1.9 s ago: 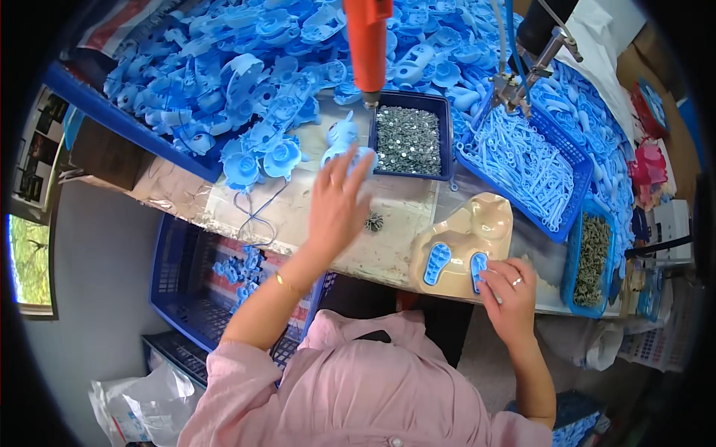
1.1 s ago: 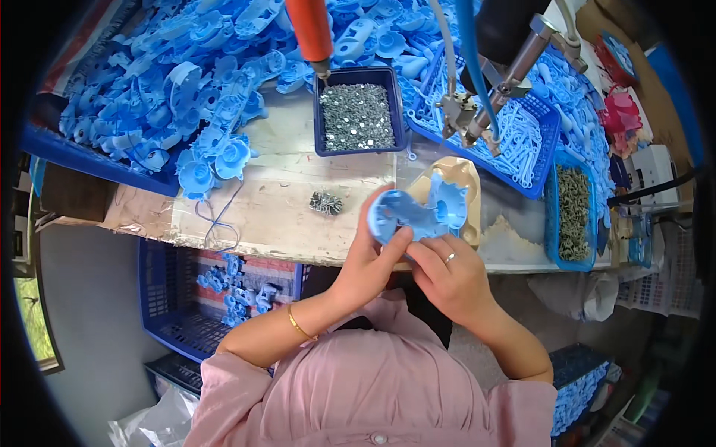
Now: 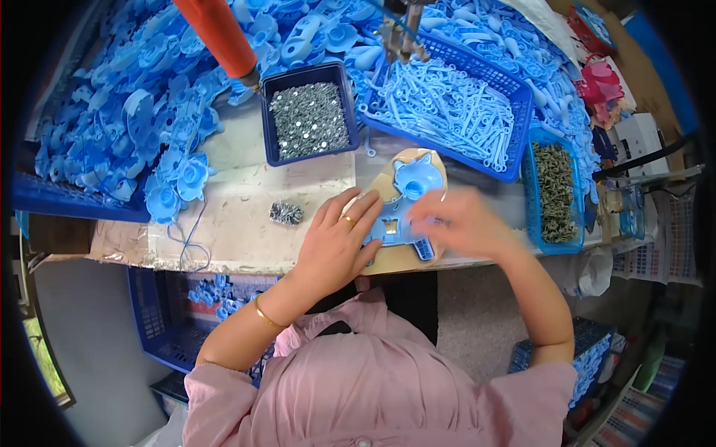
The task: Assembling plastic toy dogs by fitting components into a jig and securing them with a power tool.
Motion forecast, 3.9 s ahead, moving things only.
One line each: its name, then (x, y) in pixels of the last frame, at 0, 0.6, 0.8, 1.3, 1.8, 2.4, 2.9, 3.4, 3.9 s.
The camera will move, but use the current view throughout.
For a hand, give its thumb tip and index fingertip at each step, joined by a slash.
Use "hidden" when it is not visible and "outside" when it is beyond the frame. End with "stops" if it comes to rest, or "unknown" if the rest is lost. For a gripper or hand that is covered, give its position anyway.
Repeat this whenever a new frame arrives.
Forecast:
light blue plastic link rod: hidden (441, 165) (422, 198) (415, 200) (407, 208) (428, 229) (423, 238) (399, 224) (399, 223)
left hand: (375, 243)/(381, 201) (410, 208)/(410, 181) (423, 204)/(429, 196) (413, 206)/(422, 212) (403, 212)/(411, 213) (426, 233)/(415, 227) (425, 241)/(417, 236) (385, 236)/(386, 198) (383, 230)/(380, 214)
right hand: (424, 220)/(412, 209) (440, 172)/(443, 175) (438, 232)/(434, 225) (552, 187)/(555, 183) (561, 186)/(564, 181) (441, 211)/(436, 216) (438, 224)/(436, 231) (427, 223)/(428, 209) (425, 222)/(424, 211)

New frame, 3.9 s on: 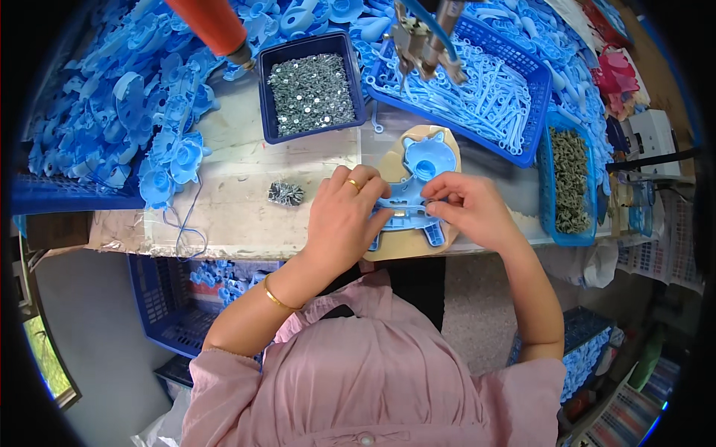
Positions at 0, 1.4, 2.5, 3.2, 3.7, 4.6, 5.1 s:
orange electric screwdriver: (210, 25) outside (410, 35) (409, 104) (420, 134) (150, 50) (150, 50)
black auto-feed screwdriver: (425, 28) (425, 28) (425, 28) (425, 28) (425, 28) (425, 28) (593, 75)
blue toy dog body shell: (414, 196) (414, 196) (414, 196) (400, 202) (406, 205) (420, 195) (425, 189)
left hand: (385, 211)/(383, 195) (321, 111)/(312, 104) (377, 178)/(371, 168) (386, 225)/(376, 174) (390, 206)/(374, 173) (393, 237)/(396, 213) (411, 235)/(417, 216)
right hand: (430, 203)/(429, 192) (271, 53)/(286, 15) (352, 99)/(353, 52) (370, 156)/(368, 112) (372, 167)/(381, 154) unknown

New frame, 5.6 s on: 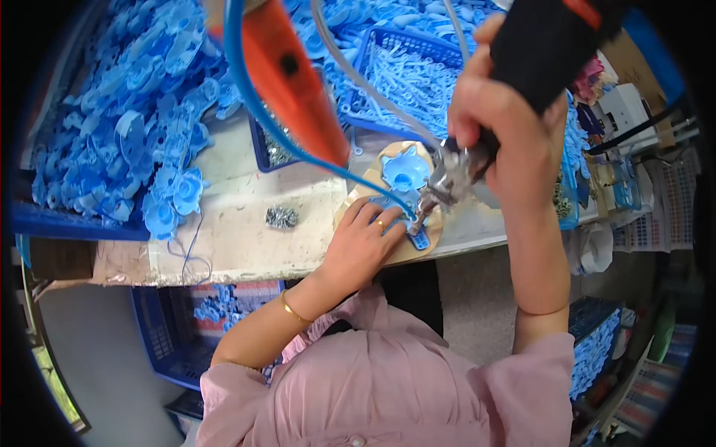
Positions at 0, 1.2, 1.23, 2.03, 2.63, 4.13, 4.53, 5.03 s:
black auto-feed screwdriver: (526, 67) outside stops
blue toy dog body shell: (181, 187) (181, 187) (181, 187) (181, 187) (181, 187) (385, 183) (391, 200) (391, 200)
blue toy dog leg: hidden (497, 50) (489, 59) (397, 219) (361, 226) (358, 246) stops
left hand: (396, 239)/(399, 227) (367, 257)/(374, 225) (378, 244)/(388, 209) (379, 262)/(391, 232) (361, 268)/(366, 242) (324, 253)/(301, 210) (363, 253)/(349, 199) (358, 249)/(352, 196)
right hand: (479, 65)/(472, 31) (498, 64)/(496, 60) (502, 72)/(500, 66) (437, 34)/(434, 23) (415, 221)/(408, 209) (406, 217)/(389, 197) (407, 242)/(379, 221) (406, 241)/(376, 219)

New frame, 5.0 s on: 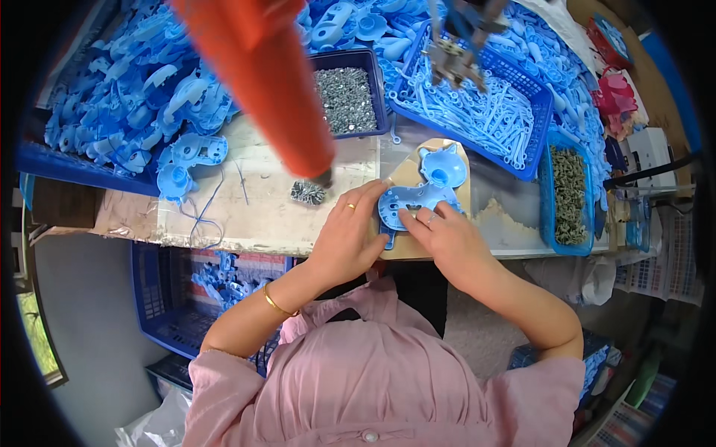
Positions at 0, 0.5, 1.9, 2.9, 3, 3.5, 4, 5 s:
light blue plastic link rod: hidden hidden (443, 208) (428, 213) (433, 215) (442, 219) (442, 223) (417, 209)
left hand: (382, 238)/(387, 184) (382, 237)/(382, 185) (440, 215)/(446, 223) (424, 223)/(430, 230) (429, 225)/(434, 232) (441, 226)/(437, 221) (445, 226)/(430, 219) (398, 215)/(398, 189)
right hand: (430, 238)/(406, 212) (449, 159)/(446, 147) (564, 178)/(566, 179) (576, 212)/(575, 207) (569, 213)/(571, 208) (534, 195)/(530, 194) (457, 211)/(454, 210) (442, 210)/(443, 199)

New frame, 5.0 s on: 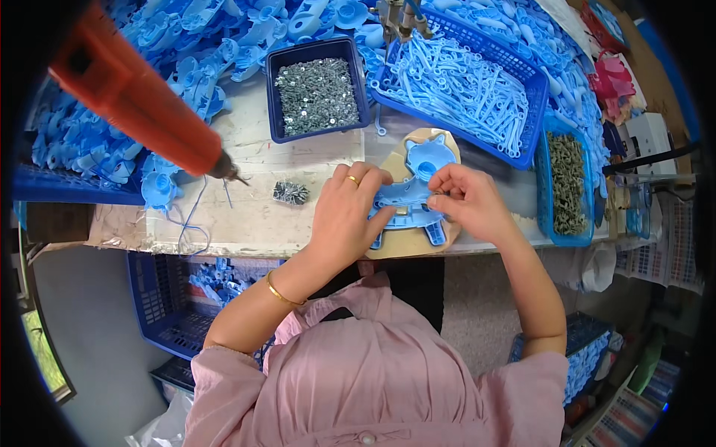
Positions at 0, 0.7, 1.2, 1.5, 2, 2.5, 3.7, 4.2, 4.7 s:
orange electric screwdriver: (136, 95) (240, 17) outside outside (433, 14) (477, 50) (456, 109) outside outside
black auto-feed screwdriver: (401, 13) (401, 13) (401, 13) (401, 13) (401, 13) (401, 13) (401, 13) (401, 13) (573, 61)
blue toy dog body shell: (414, 192) (410, 195) (401, 197) (401, 197) (401, 197) (401, 197) (405, 209) (418, 195) (423, 186)
left hand: (385, 210)/(384, 183) (389, 208)/(384, 203) (304, 131)/(296, 129) (317, 119)/(308, 116) (352, 149)/(346, 141) (390, 188)/(382, 178) (396, 207)/(379, 169) (394, 232)/(389, 199) (414, 234)/(417, 212)
right hand: (432, 203)/(433, 190) (431, 200)/(430, 191) outside (261, 55)/(296, 10) (333, 73)/(338, 27) (374, 100)/(366, 62) (372, 156)/(376, 139) unknown

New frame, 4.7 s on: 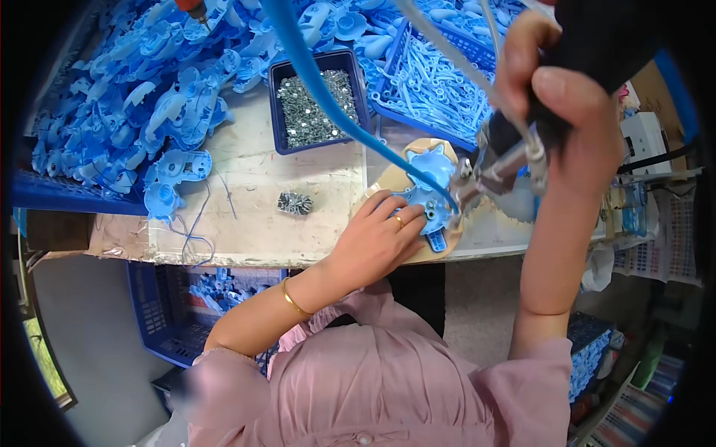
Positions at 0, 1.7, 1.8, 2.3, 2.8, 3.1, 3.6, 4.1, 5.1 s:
blue toy dog body shell: (427, 196) (230, 317) hidden hidden hidden hidden hidden hidden hidden
blue toy dog leg: hidden hidden hidden hidden (517, 94) (459, 190) (388, 212) (384, 220) (386, 228)
left hand: (419, 242)/(422, 220) (234, 340)/(223, 305) (275, 330)/(269, 288) (427, 272)/(433, 255) (465, 265)/(477, 243) (458, 218)/(478, 183) (385, 239)/(397, 201) (384, 263)/(394, 232) (170, 202)/(164, 193)
right hand: (553, 68)/outside (511, 50)/(507, 42) (505, 52)/(501, 44) (503, 54)/(504, 40) (527, 103)/(526, 98) (478, 195)/(478, 186) (507, 44)/(505, 33) (536, 120)/(522, 120) (431, 209)/(424, 198)

